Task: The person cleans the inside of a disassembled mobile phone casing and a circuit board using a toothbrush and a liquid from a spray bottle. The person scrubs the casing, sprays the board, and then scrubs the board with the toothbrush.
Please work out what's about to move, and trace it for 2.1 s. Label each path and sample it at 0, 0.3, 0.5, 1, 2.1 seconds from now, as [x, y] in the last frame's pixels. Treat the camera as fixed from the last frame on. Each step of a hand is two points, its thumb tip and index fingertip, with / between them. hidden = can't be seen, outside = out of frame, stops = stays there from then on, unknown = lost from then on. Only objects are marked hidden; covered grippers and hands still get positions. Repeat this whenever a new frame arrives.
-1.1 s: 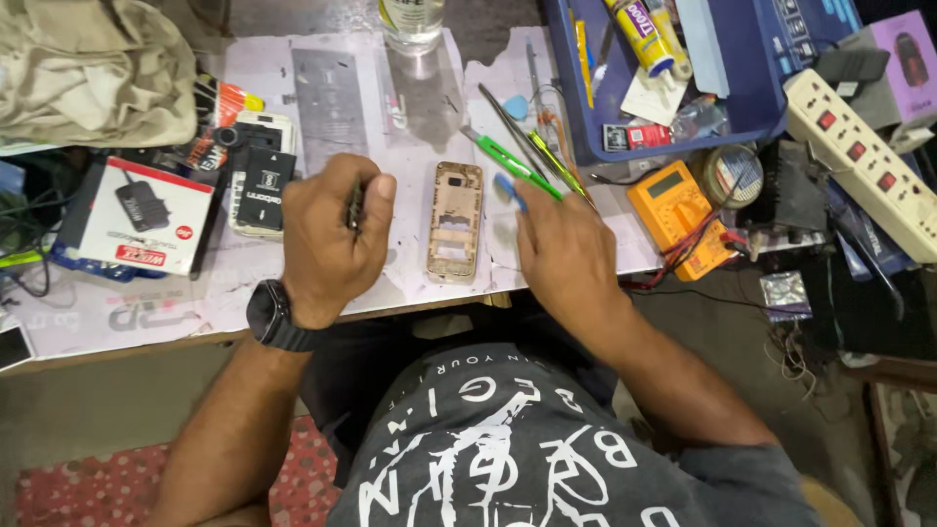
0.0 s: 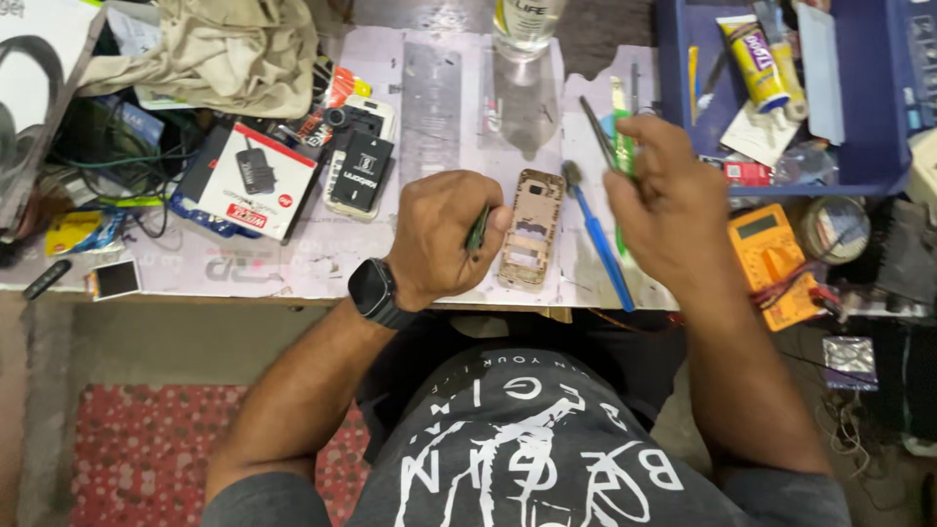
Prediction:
green utility knife: [624, 158] [640, 284] [627, 305] [602, 295] [601, 301]
left hand: [508, 206]/[495, 209] [510, 212]/[500, 209] [513, 211]/[503, 210] [513, 224]/[485, 196] [527, 236]/[481, 203]
right hand: [610, 184]/[627, 147] [610, 309]/[612, 233] [607, 307]/[590, 270] [565, 279]/[554, 232] [546, 266]/[541, 238]

